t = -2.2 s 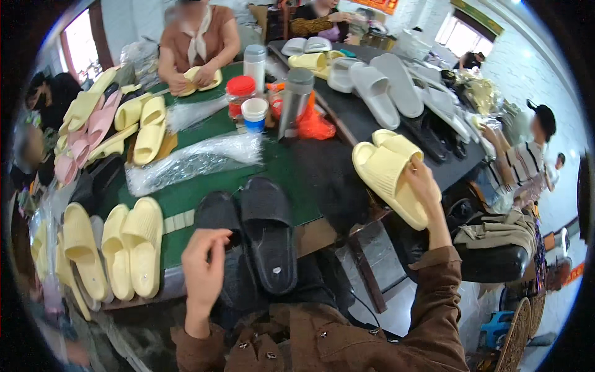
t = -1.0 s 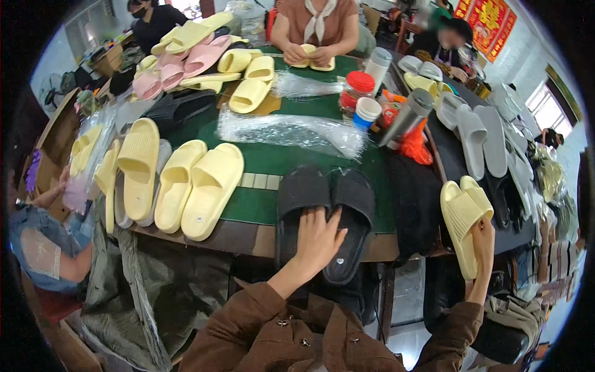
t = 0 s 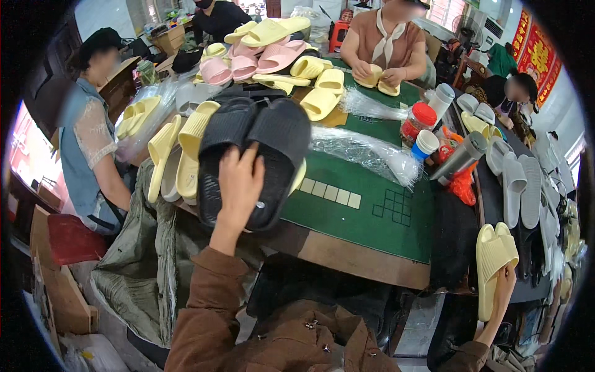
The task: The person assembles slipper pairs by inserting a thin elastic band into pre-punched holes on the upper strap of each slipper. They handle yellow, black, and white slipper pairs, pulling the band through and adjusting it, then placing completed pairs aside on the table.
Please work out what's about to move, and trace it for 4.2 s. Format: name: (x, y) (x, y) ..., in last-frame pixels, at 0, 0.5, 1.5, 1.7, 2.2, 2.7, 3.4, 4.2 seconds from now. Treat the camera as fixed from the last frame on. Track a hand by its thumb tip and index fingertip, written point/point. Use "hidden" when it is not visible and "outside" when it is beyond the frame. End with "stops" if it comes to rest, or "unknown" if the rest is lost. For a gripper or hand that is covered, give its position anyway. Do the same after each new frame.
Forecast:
pair of black slippers: (251, 158) (235, 161) stops
yellow slipper: (487, 270) (488, 264) (352, 229) (351, 228) (350, 231) (350, 231) (351, 230) (354, 234)
yellow slipper: (508, 251) (507, 245) (387, 225) (383, 227) (385, 239) stops
left hand: (260, 158)/(255, 144) (245, 163)/(243, 147) (340, 226)/(344, 199) (343, 221)/(349, 197) (348, 224)/(353, 201) (342, 220)/(351, 204) (344, 221)/(353, 204) (350, 229)/(358, 209)
right hand: (504, 265)/(502, 266) (501, 264)/(502, 255) (405, 219)/(409, 206) (397, 224)/(404, 205) (432, 221)/(429, 211) (456, 106)/(448, 88) (424, 185)/(424, 180) (410, 181)/(410, 180)

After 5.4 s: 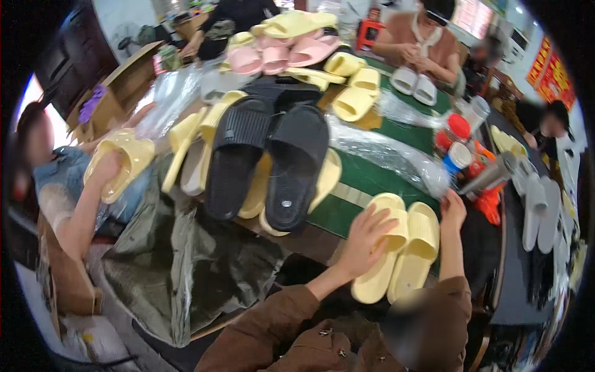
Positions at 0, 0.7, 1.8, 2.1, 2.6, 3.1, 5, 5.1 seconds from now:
thin clear elastic band: hidden hidden (445, 233) (402, 279) (398, 310) (443, 264) (407, 199) (408, 198)
left hand: (383, 240)/(394, 222) (385, 238)/(395, 218) (395, 266)/(402, 241) (399, 267)/(410, 258) (353, 231)/(362, 222) (363, 273)/(375, 253) (402, 257)/(385, 249) (401, 256)/(386, 249)
right hand: (449, 190)/(448, 189) (455, 189)/(453, 187) (467, 230)/(464, 225) (429, 277)/(421, 276) (409, 310)/(405, 312) (441, 273)/(441, 267) (406, 237)/(399, 242) (405, 237)/(399, 242)

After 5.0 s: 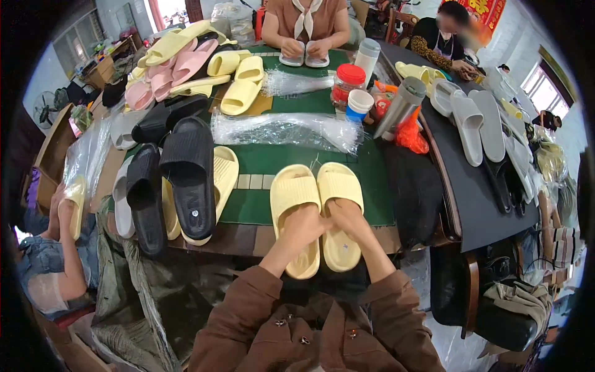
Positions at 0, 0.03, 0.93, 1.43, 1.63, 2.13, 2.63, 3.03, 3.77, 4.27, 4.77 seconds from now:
yellow slipper: (296, 214) (296, 216) (296, 217) (297, 215) (296, 216) (299, 217) (298, 218) (299, 218) (302, 219) (303, 227) (303, 227)
left hand: (333, 220)/(315, 219) (332, 220)/(315, 218) (337, 230)/(314, 220) (330, 212)/(313, 206) (329, 211)/(313, 206) (335, 211)/(317, 216) (332, 208)/(313, 194) (334, 212)/(319, 213) (336, 217)/(318, 211) (323, 217)/(318, 202) (314, 164)/(313, 162)
right hand: (329, 200)/(327, 207) (329, 200)/(327, 207) (329, 198)/(326, 209) (329, 203)/(327, 206) (332, 216)/(335, 208) (329, 164)/(326, 161) (320, 166)/(322, 165) (328, 157)/(323, 158) (319, 165)/(317, 170) (324, 156)/(321, 159) (327, 155)/(322, 156)

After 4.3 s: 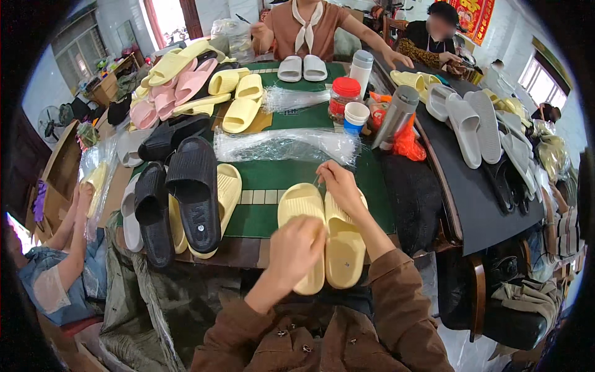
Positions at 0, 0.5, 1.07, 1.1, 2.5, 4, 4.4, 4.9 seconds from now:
light grey slipper: (464, 129) (464, 129) (464, 129) (464, 129) (464, 129) (464, 129) (451, 126) (463, 177)
left hand: (323, 229)/(318, 214) (313, 178)/(313, 176) (314, 176)/(313, 176) (314, 176)/(314, 176) (316, 179)/(317, 177) (310, 181)/(310, 166) (310, 183)/(311, 170) (314, 183)/(315, 172)
right hand: (323, 169)/(320, 172) (326, 169)/(321, 169) (325, 171)/(321, 166) (325, 171)/(321, 167) (325, 173)/(321, 170) (473, 166)/(473, 165) (473, 152)/(481, 164) (496, 212)/(492, 200)

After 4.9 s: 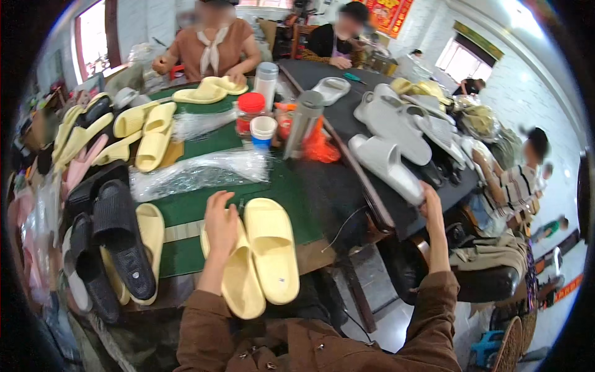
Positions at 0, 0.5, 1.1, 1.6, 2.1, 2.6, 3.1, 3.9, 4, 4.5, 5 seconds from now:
yellow slipper: (237, 265) (239, 265) (239, 265) (237, 266) (238, 266) (238, 266) (239, 264) (234, 260) (234, 260) (220, 257) (100, 260)
yellow slipper: (271, 250) (271, 250) (271, 250) (271, 250) (271, 250) (271, 250) (271, 250) (276, 248) (275, 248) (273, 252) (156, 242)
light grey slipper: (386, 168) (385, 189) (385, 189) (385, 189) (386, 189) (382, 191) (387, 198) (393, 197) (394, 195) (397, 190) (312, 232)
light grey slipper: (398, 131) (398, 131) (402, 145) (404, 166) (400, 161) (406, 171) (406, 177) (408, 171) (407, 170) (409, 165) (315, 180)
thin clear elastic band: (239, 204) (242, 203) (240, 204) (241, 202) (242, 203) (241, 204) (244, 203) (249, 200) (249, 200) (260, 193) hidden
left hand: (234, 207)/(232, 195) (232, 206)/(231, 197) (231, 207)/(231, 198) (231, 206)/(232, 198) (232, 207)/(233, 198) (231, 207)/(232, 198) (223, 209)/(228, 196) (283, 266)/(260, 241) (281, 265)/(259, 241) (272, 272)/(259, 254) (151, 279)/(140, 265)
right hand: (427, 192)/(421, 182) (419, 192)/(423, 175) (416, 157)/(420, 152) (423, 163)/(425, 158) (397, 179)/(401, 163) (398, 171)/(400, 168) (399, 184)/(404, 179) (404, 184)/(407, 180) (405, 184)/(409, 181) (411, 182)/(412, 180) (330, 214)/(320, 193)

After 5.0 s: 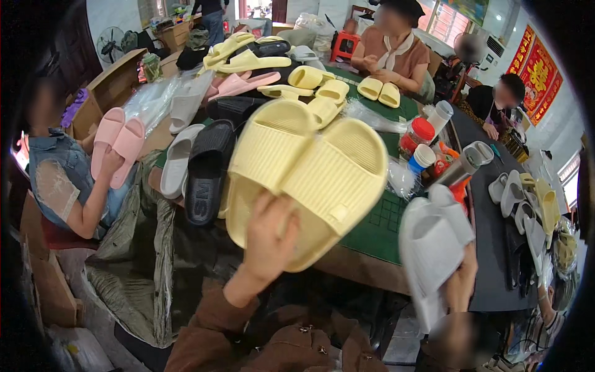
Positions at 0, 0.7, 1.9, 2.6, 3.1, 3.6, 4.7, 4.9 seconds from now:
yellow slipper: (263, 170) (166, 146) (173, 151) stops
yellow slipper: (333, 193) (192, 141) (191, 148) stops
light grey slipper: (428, 260) (355, 244) (345, 230) (346, 228) (340, 231) stops
light grey slipper: (455, 223) (394, 229) (384, 230) (389, 233) (389, 243) stops
left hand: (295, 216)/(293, 199) (176, 135)/(179, 131) (336, 219)/(349, 200) (379, 229)/(381, 206) (375, 227)/(390, 214) stops
right hand: (450, 255)/(453, 235) (378, 237)/(383, 230) (367, 221)/(375, 222) (396, 242)/(407, 223) (457, 251)/(445, 239) (495, 189)/(485, 182) (418, 202)/(418, 202) (414, 199)/(413, 200)

